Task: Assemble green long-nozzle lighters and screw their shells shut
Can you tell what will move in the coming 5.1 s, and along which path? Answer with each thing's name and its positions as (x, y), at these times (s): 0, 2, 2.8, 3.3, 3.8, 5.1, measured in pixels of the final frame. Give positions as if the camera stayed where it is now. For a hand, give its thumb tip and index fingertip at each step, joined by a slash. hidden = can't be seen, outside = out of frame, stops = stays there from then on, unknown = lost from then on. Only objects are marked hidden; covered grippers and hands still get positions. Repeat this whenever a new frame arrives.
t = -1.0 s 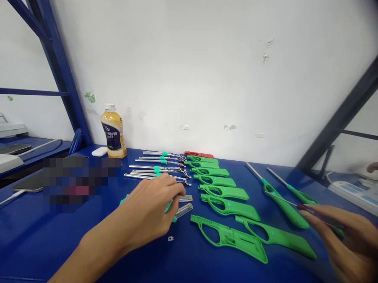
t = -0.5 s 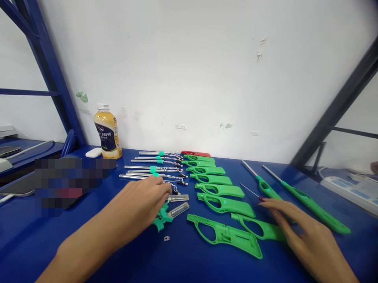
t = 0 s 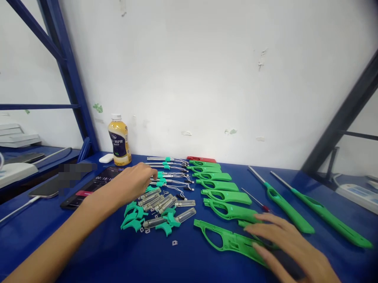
open green lighter shell half: (233, 241) (221, 266) (221, 266) (221, 266) (220, 265) (219, 263)
metal nozzle with teal collar and wires: (158, 184) (170, 260) (166, 259) (164, 259) (163, 261) (166, 259)
left hand: (154, 185)/(154, 177) (169, 269)/(190, 252) unknown
right hand: (257, 245)/(250, 229) (231, 280)/(225, 247) (230, 279)/(225, 258) (230, 279)/(224, 257) (231, 280)/(224, 254) outside/(228, 264)

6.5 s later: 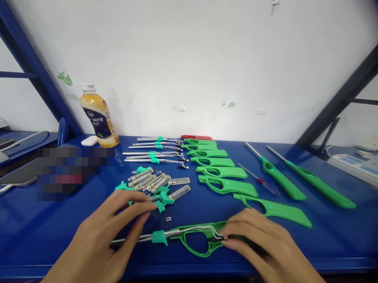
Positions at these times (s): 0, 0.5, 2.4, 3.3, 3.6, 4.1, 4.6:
metal nozzle with teal collar and wires: (158, 237) (159, 236) (154, 239) (152, 241) (152, 241) (155, 237) (153, 239)
teal plastic trigger: (158, 206) (159, 205) (206, 238) (206, 239) (206, 238) (207, 242) (205, 239)
left hand: (149, 214)/(158, 206) (154, 202)/(153, 204) (172, 244)/(194, 232) (193, 266)/(196, 236) (199, 263)/(199, 235) (196, 260)/(200, 235) (195, 262)/(201, 235)
right hand: (225, 240)/(220, 238) (225, 239)/(215, 234) (227, 239)/(221, 241) (218, 223)/(210, 228) (216, 223)/(211, 226) (217, 231)/(208, 228) (220, 225)/(210, 227)

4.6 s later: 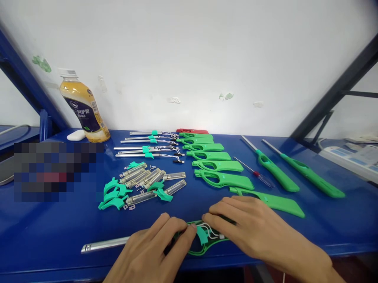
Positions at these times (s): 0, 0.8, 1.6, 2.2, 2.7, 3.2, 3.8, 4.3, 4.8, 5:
clear gas tank: (175, 187) (175, 187) (175, 187) (175, 187) (175, 187) (175, 187) (175, 187) (174, 189) (188, 186) (192, 186)
left hand: (190, 260)/(196, 231) (185, 248)/(198, 232) (184, 253)/(196, 228) (179, 247)/(199, 228) unknown
right hand: (216, 221)/(206, 223) (222, 239)/(219, 242) (220, 230)/(219, 242) (221, 236)/(217, 244) (222, 244)/(217, 244) (231, 228)/(226, 233) (231, 224)/(225, 227) (201, 197)/(180, 194) unknown

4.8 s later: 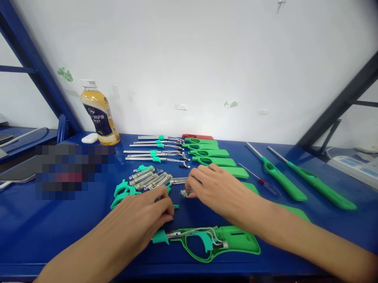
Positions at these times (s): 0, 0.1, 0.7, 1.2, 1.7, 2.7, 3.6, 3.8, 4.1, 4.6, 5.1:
clear gas tank: (195, 190) (199, 190) (208, 220) (197, 229) (207, 222) (235, 225) (236, 213) (229, 216) (228, 217) (228, 217) (228, 222)
small metal valve lever: (176, 216) (178, 216) (187, 214) (183, 223) (189, 217) (224, 232) (226, 215) (216, 220) (216, 221) (215, 221) (214, 226)
left hand: (164, 206)/(169, 218) (166, 202)/(171, 211) (167, 215)/(184, 222) (159, 227)/(163, 261) (169, 219)/(181, 225) (185, 234)/(201, 233) (194, 219)/(208, 217) (193, 221)/(209, 218) (196, 222)/(209, 222) (192, 222)/(209, 222) (196, 223)/(207, 228)

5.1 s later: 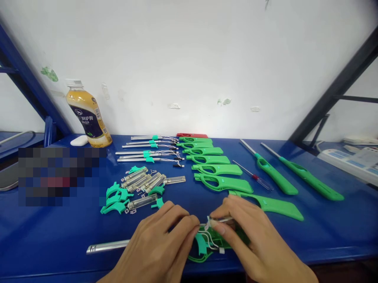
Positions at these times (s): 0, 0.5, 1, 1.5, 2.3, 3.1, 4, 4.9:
clear gas tank: (220, 221) (218, 223) (217, 226) (216, 227) (220, 219) (224, 220) (226, 231) (225, 232)
small metal valve lever: (207, 225) (205, 226) (205, 229) (205, 230) (206, 220) (210, 222) (214, 239) (213, 240)
left hand: (188, 224)/(200, 228) (188, 228)/(199, 231) (186, 229)/(199, 230) (187, 232)/(201, 230) (188, 231)/(200, 224) (200, 247)/(205, 242) (177, 231)/(189, 237) (182, 229)/(198, 232)
right hand: (214, 221)/(212, 228) (215, 227)/(210, 226) (214, 229)/(212, 232) (213, 231)/(211, 235) (215, 221)/(210, 223) (208, 249)/(212, 223) (210, 243)/(220, 242) (211, 239)/(223, 245)

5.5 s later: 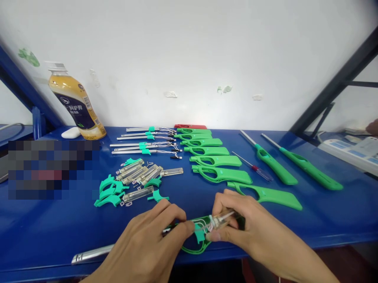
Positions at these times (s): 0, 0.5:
clear gas tank: (222, 219) (226, 209)
small metal valve lever: (210, 226) (211, 215)
left hand: (175, 225)/(195, 227) (180, 224)/(193, 219)
right hand: (203, 230)/(217, 229) (214, 207)/(215, 215)

